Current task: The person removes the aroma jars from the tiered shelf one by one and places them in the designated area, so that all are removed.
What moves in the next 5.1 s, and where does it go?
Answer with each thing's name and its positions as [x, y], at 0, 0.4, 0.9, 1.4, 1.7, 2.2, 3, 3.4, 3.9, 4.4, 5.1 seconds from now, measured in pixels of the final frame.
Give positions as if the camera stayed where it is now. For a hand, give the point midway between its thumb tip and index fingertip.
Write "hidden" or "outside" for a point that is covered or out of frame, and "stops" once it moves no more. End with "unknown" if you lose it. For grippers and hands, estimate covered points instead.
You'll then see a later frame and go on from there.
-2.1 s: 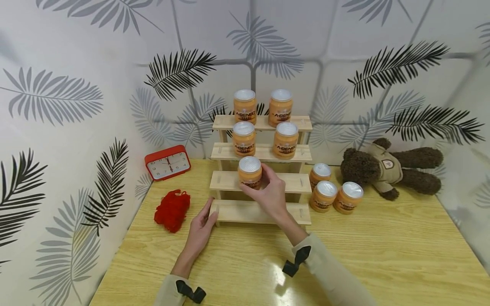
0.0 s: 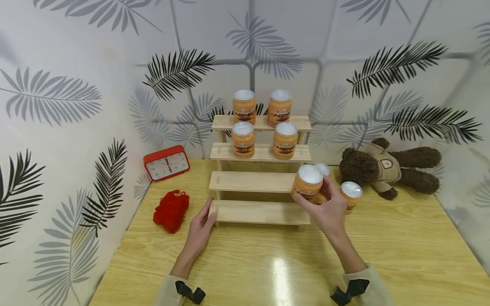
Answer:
orange jar with silver lid: [307, 183] [320, 191] [329, 204] [328, 216] [327, 220] stops
right hand: [302, 182] [314, 189] [323, 201] [322, 213] [321, 216] [322, 216] [321, 213] [326, 203] [314, 178] [298, 155] [282, 141]

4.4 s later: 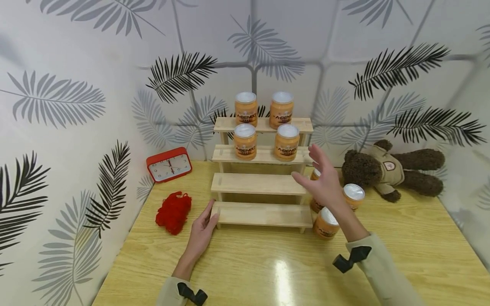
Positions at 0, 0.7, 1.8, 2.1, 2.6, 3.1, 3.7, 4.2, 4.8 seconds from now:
orange jar with silver lid: [286, 143] [287, 142] [290, 146] [295, 147] [312, 159] [333, 177] [360, 198] [369, 214] [362, 228]
right hand: [299, 157] [284, 143] [286, 145] [292, 146] [306, 157] [328, 175] [352, 195] [360, 210] [356, 222]

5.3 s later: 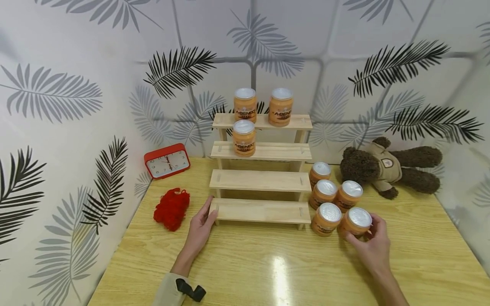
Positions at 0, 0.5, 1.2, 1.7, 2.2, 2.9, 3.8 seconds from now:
right hand: [349, 218] [349, 218] [347, 201] [310, 175] [276, 153] [250, 141] [244, 137]

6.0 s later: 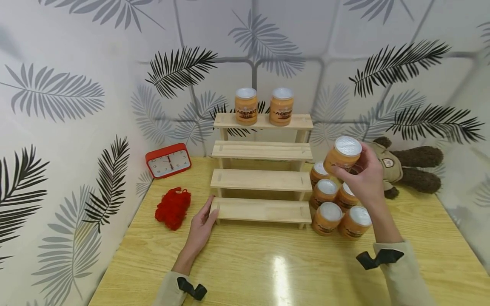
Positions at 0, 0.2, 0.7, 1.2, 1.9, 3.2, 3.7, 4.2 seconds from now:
orange jar with silver lid: [342, 156] [355, 162] [379, 174] [393, 189] [380, 200] stops
right hand: [335, 154] [346, 159] [369, 171] [383, 184] [371, 197] [388, 190] [371, 172] [328, 148]

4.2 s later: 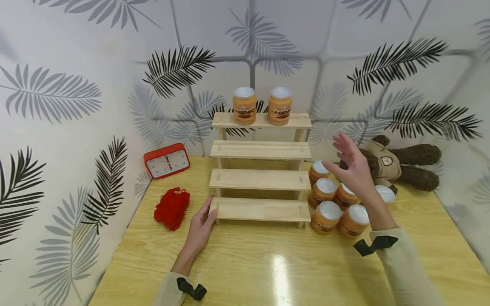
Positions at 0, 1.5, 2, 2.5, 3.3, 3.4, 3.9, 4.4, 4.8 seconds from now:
orange jar with silver lid: [279, 105] [280, 106] [282, 107] [290, 111] [315, 121] [317, 123] [328, 136] [345, 157] [357, 175]
right hand: [327, 147] [276, 108] [279, 107] [287, 111] [309, 121] [311, 123] [322, 136] [337, 155] [350, 172]

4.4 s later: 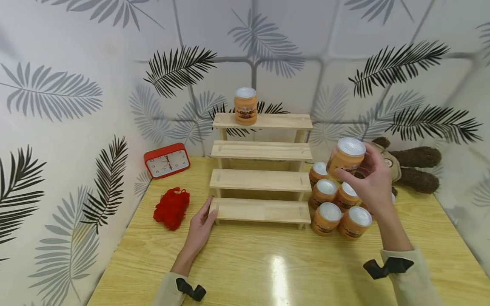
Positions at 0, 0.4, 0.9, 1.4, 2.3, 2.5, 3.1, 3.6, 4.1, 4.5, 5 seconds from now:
orange jar with silver lid: [346, 159] [358, 177] [381, 196] [396, 215] [387, 228] [386, 227] [386, 227] [392, 223] stops
right hand: [338, 156] [351, 174] [371, 191] [386, 209] [378, 220] [377, 220] [379, 217] [383, 199] [337, 171] [309, 139] [277, 116]

